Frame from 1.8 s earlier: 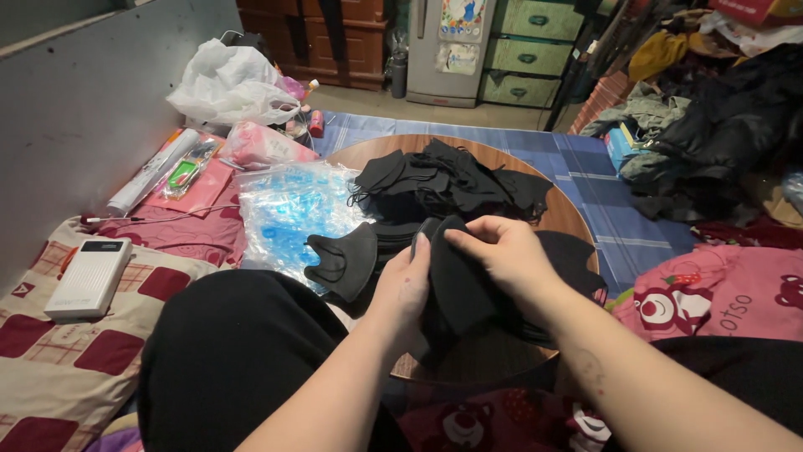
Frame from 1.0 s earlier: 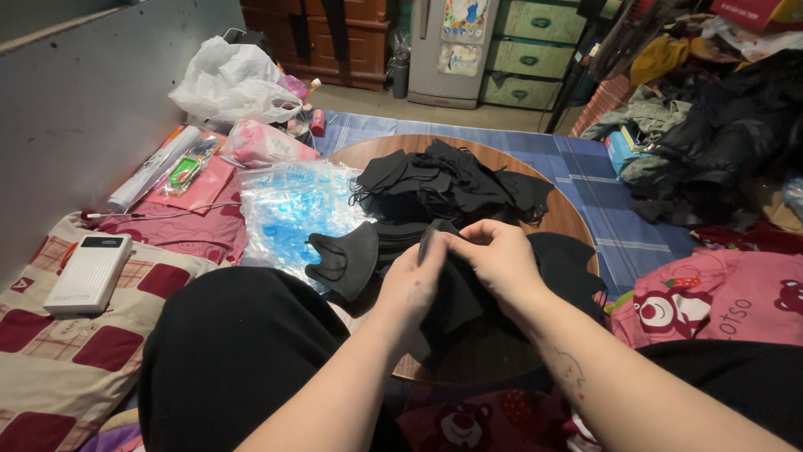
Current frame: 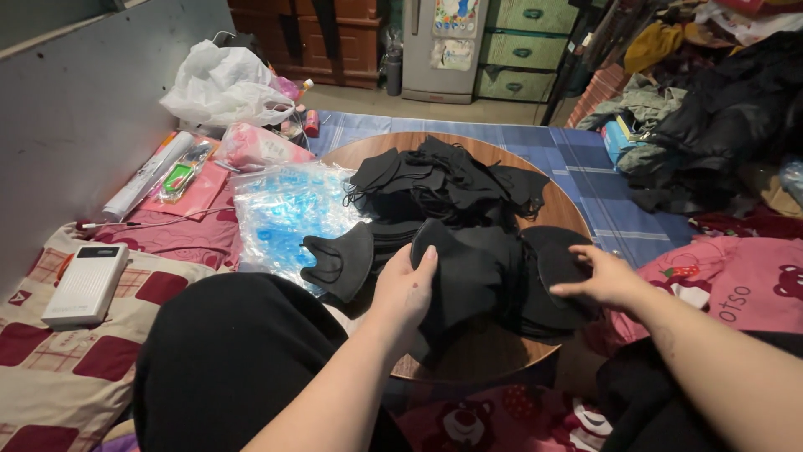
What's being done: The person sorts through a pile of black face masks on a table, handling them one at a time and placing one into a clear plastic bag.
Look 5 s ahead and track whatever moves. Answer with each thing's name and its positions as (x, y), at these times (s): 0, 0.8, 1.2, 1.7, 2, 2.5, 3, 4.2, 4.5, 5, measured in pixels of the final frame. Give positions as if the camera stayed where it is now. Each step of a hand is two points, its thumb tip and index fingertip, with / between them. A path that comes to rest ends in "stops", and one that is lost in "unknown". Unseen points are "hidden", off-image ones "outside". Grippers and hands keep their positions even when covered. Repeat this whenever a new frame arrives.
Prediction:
stack of black face masks: (464, 281) (463, 279) (455, 288) (452, 299) (457, 290) (456, 271) (460, 272) (459, 274) (464, 273) (454, 290)
black face mask: (555, 266) (562, 251) (484, 244) (456, 269) (459, 273) hidden hidden hidden hidden hidden
black face mask: hidden hidden hidden (568, 259) (568, 259) (568, 259) (568, 259) (578, 237) (582, 217) (472, 271)
left hand: (435, 241)/(436, 248) (430, 238)/(432, 245) (435, 234)/(438, 244) (412, 222)/(445, 241) (427, 226)/(443, 239) (419, 226)/(424, 231) (419, 228)/(428, 236) (419, 237)/(437, 239) (422, 236)/(441, 237) (434, 230)/(443, 240)
right hand: (550, 293)/(572, 249) (569, 204)/(567, 210) (480, 214)/(475, 216) (441, 240)/(448, 235) (441, 244)/(446, 237) (501, 257)/(505, 244) (540, 349)/(541, 302) (589, 242)/(605, 236) (600, 215)/(624, 214) (466, 246)/(464, 231)

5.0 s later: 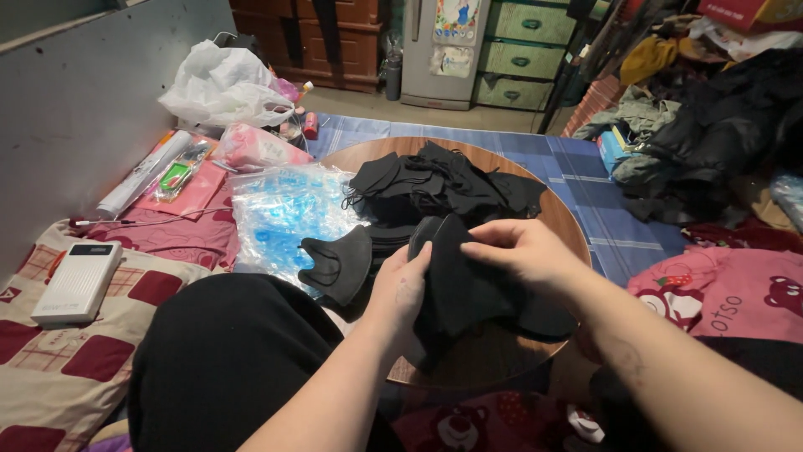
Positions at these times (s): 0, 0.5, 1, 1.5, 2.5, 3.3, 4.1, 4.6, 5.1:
stack of black face masks: (449, 295) (455, 292) (456, 291) (455, 294) (463, 280) (464, 280) (463, 280) (462, 281) (457, 280)
black face mask: (469, 276) (453, 277) hidden hidden hidden hidden hidden hidden hidden
black face mask: hidden hidden hidden hidden (535, 315) (535, 315) (535, 315) (532, 317) (555, 267)
left hand: (431, 235)/(439, 245) (400, 221)/(430, 247) (443, 236)/(443, 244) (441, 231)/(442, 248) (426, 233)/(427, 249) (426, 235)/(423, 248) (420, 241)/(433, 249) stops
right hand: (462, 252)/(460, 237) (447, 250)/(454, 240) (448, 246)/(454, 207) (451, 236)/(441, 221) (539, 290)/(564, 268) (540, 307)/(553, 297) (531, 379)/(510, 309) (546, 337)/(518, 314) (579, 257)/(580, 252)

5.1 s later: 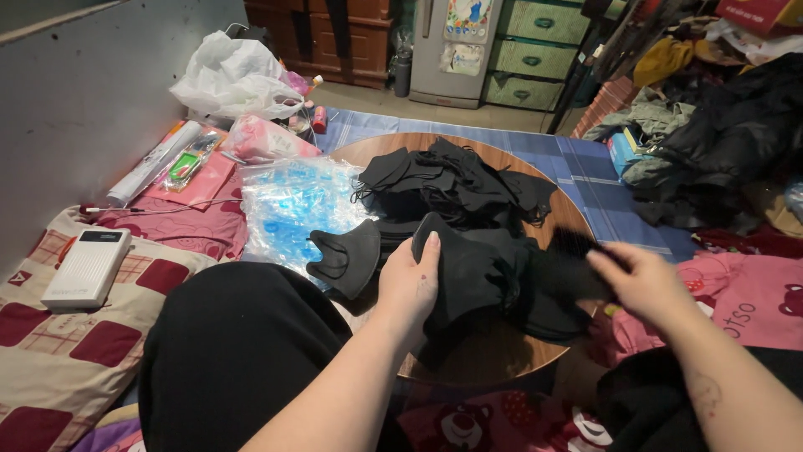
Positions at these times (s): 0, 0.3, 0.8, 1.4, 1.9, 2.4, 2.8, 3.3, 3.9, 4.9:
stack of black face masks: (467, 276) (470, 275) (465, 281) (466, 287) (471, 286) (472, 265) (473, 271) (476, 271) (473, 271) (464, 294)
black face mask: (567, 266) (566, 203) (522, 228) (475, 270) (475, 273) hidden hidden hidden hidden hidden
black face mask: hidden hidden hidden hidden hidden (553, 312) (553, 312) (553, 312) (556, 305) (480, 276)
left hand: (431, 234)/(442, 244) (434, 236)/(444, 245) (436, 231)/(438, 251) (421, 213)/(454, 249) (461, 231)/(467, 240) (439, 223)/(442, 236) (437, 223)/(441, 239) (433, 224)/(438, 238) (431, 225)/(438, 237) (431, 210)/(460, 240)
right hand: (591, 258)/(591, 253) (576, 221)/(586, 204) (526, 191)/(525, 197) (461, 245)/(466, 237) (460, 243)/(470, 235) (512, 260)/(504, 234) (548, 312)/(560, 272) (556, 346)/(551, 298) (582, 303)/(574, 296) (464, 243)/(471, 240)

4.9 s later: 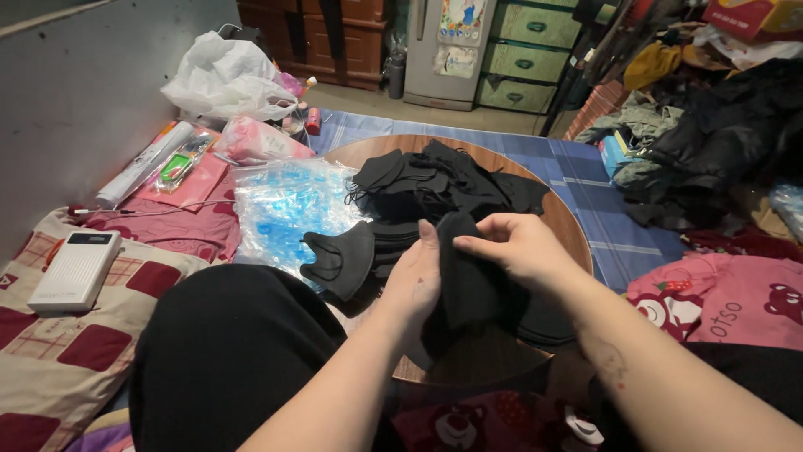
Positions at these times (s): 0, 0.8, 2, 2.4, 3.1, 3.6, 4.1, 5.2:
stack of black face masks: (457, 295) (465, 291) (468, 272) (467, 272) (467, 272) (468, 272) (469, 273) (455, 291)
black face mask: hidden hidden (536, 316) (536, 316) (536, 316) (536, 316) (537, 309) (468, 273)
left hand: (423, 211)/(452, 241) (428, 215)/(446, 240) (443, 231)/(430, 226) (441, 232)/(424, 229) (446, 234)/(426, 229) (447, 233)/(426, 229) (446, 234)/(426, 230) (404, 202)/(440, 229)
right hand: (456, 244)/(464, 241) (455, 250)/(466, 245) (542, 304)/(551, 265) (548, 349)/(540, 298) (546, 318)/(541, 312) (536, 337)/(531, 310) (558, 311)/(542, 296) (453, 244)/(461, 223)

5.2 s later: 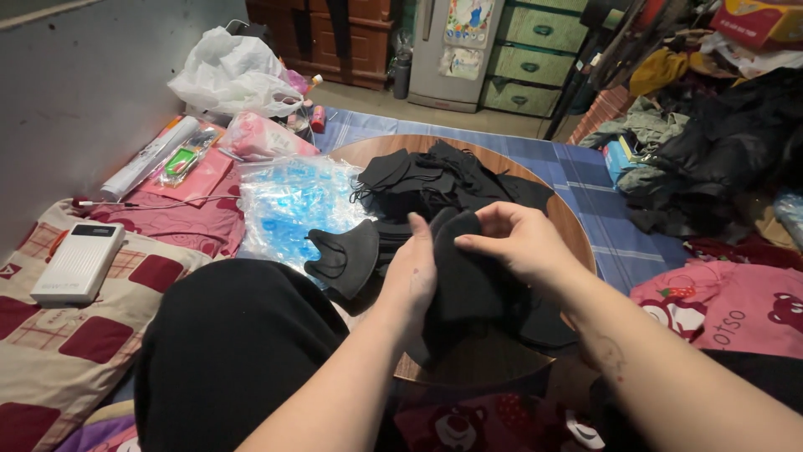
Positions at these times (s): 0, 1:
left hand: (410, 201)/(444, 229) (432, 216)/(453, 244)

